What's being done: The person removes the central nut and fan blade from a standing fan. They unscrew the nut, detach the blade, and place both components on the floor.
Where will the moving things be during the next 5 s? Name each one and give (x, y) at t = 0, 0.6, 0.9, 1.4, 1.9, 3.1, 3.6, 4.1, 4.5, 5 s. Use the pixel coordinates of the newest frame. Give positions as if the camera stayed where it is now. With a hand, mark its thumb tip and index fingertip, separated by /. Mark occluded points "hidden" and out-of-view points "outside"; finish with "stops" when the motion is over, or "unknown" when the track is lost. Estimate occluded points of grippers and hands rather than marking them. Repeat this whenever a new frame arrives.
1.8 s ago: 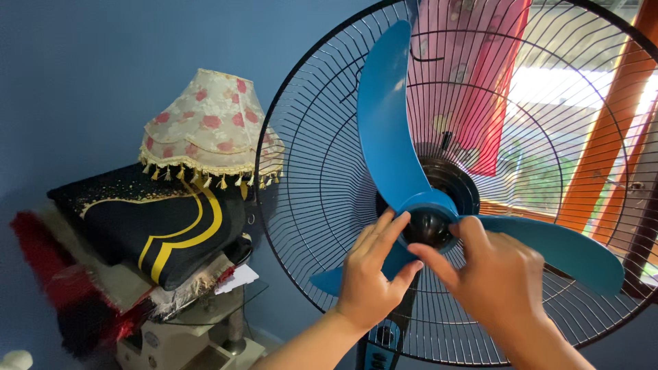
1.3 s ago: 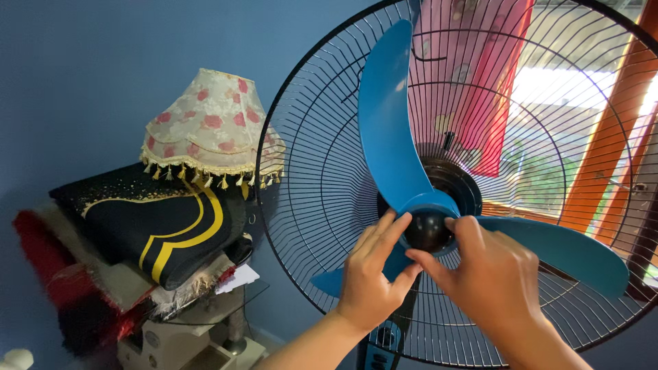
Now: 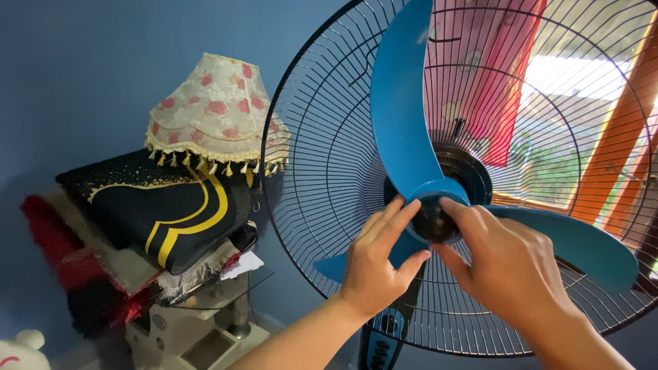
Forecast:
black round fan nut: (435, 219) (431, 220) (437, 217) (439, 219) (436, 221) (438, 223) (439, 221) (442, 224) (442, 223) (440, 233)
right hand: (434, 251)/(450, 207) (431, 252)/(448, 204) (428, 247)/(469, 225) (425, 246)/(467, 225) (438, 256)/(443, 201) (435, 256)/(452, 191) (438, 259)/(460, 208) (427, 252)/(476, 231) (425, 251)/(471, 227) (431, 258)/(452, 211)

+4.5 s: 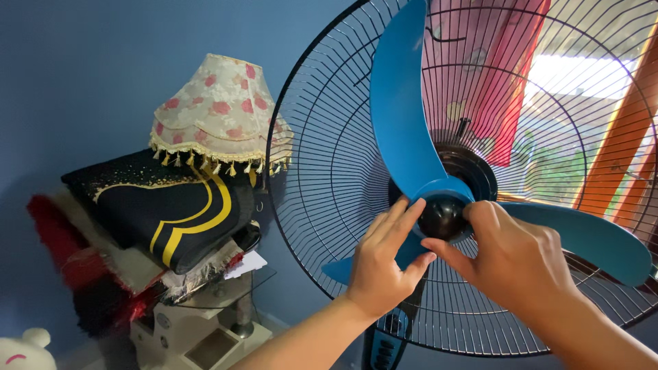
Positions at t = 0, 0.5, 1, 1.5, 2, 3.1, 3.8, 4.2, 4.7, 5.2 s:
black round fan nut: (442, 218) (440, 228) (459, 226) (412, 228) (341, 325) outside outside outside outside outside
blue three-wing fan blade: (443, 208) (442, 207) (424, 207) stops
left hand: (432, 256)/(419, 201) (427, 256)/(418, 200) (424, 256)/(398, 196) (410, 251)/(401, 212) (332, 359)/(323, 282) outside outside outside outside outside
right hand: (426, 246)/(472, 222) (432, 253)/(452, 206) (442, 258)/(479, 205) (412, 257)/(433, 201) (342, 354)/(359, 292) outside outside outside outside outside

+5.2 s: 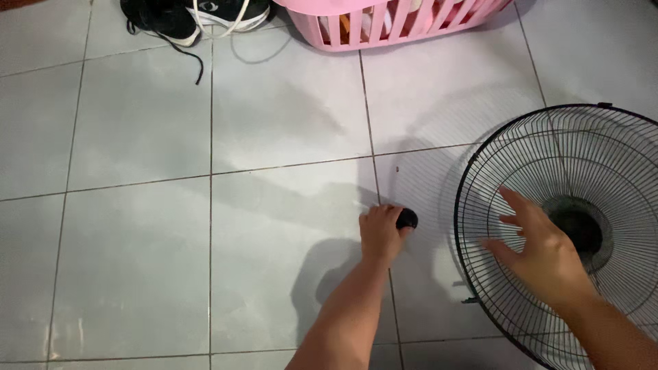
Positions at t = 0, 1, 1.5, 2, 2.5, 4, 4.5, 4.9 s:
left hand: (410, 230)/(400, 209) outside unknown
right hand: (480, 243)/(503, 190) outside unknown

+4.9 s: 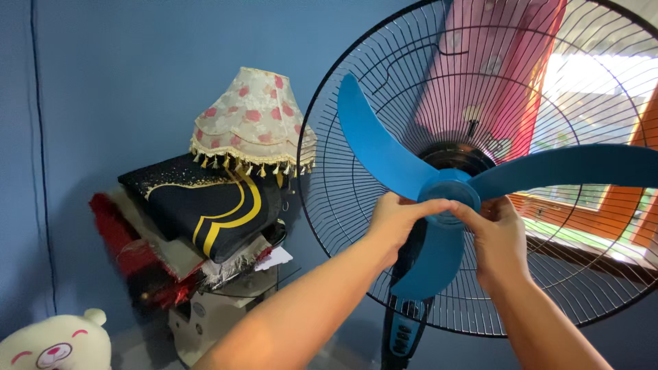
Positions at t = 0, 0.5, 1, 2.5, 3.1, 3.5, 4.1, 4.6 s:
left hand: (445, 205)/(441, 204) (448, 208)/(441, 197) (443, 213)/(434, 203) (445, 211)/(433, 202) (436, 216)/(431, 202) (437, 217)/(434, 205) stops
right hand: (453, 205)/(467, 197) (453, 206)/(468, 198) (445, 212)/(461, 206) (448, 209)/(471, 202) (465, 224)/(478, 213) (456, 212)/(466, 222) (464, 199)/(492, 192) (464, 202)/(479, 204)

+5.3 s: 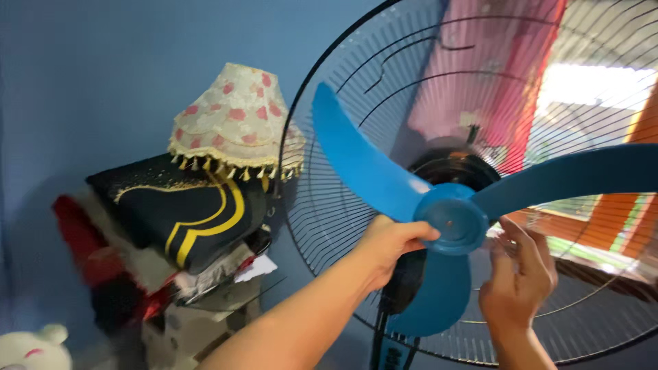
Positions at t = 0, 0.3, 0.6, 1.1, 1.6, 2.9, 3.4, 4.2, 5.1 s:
blue three-wing fan blade: (450, 220) (454, 223) (454, 228) (454, 232) (461, 234) (467, 227) (470, 229) (462, 233) (460, 236)
left hand: (435, 231)/(437, 218) (435, 237)/(439, 224) (430, 242)/(437, 230) (431, 246)/(435, 237) (435, 248)/(438, 238) (448, 231)/(451, 222) (444, 240)/(451, 236) (427, 226)/(439, 228) (408, 228)/(432, 222)
right hand: (495, 247)/(499, 226) (449, 231)/(466, 212) (452, 236)/(466, 222) (465, 249)/(472, 229) (473, 259)/(474, 237) (476, 241)/(481, 222) (480, 251)/(486, 226) (464, 248)/(475, 233) (468, 257)/(475, 224)

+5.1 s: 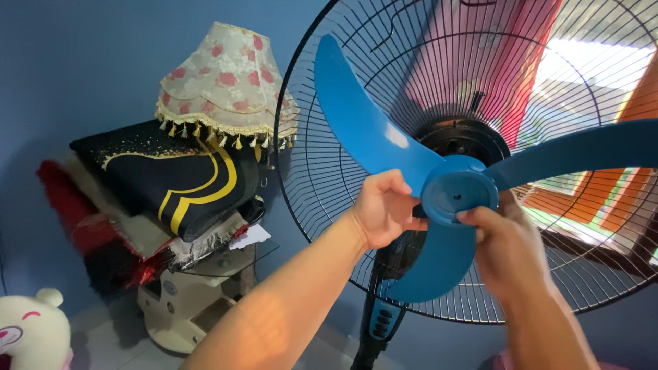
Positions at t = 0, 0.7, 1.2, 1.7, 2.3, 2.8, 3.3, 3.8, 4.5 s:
blue three-wing fan blade: (459, 192) (462, 189) (462, 184) (466, 187) (447, 178) (433, 178) (432, 164) (429, 170) (427, 178)
left hand: (404, 185)/(429, 178) (412, 186)/(441, 187) (412, 184)/(446, 180) (419, 184)/(451, 181) (426, 135)/(436, 165) (465, 161)/(419, 166) (448, 215)/(479, 139) (444, 209)/(458, 160) (443, 189)/(457, 161)
right hand: (466, 213)/(475, 180) (427, 209)/(463, 154) (428, 221)/(452, 161) (433, 216)/(461, 160) (496, 200)/(485, 190) (473, 169)/(443, 171) (475, 151)/(443, 147) (457, 159)/(443, 154) (447, 158)/(432, 148)

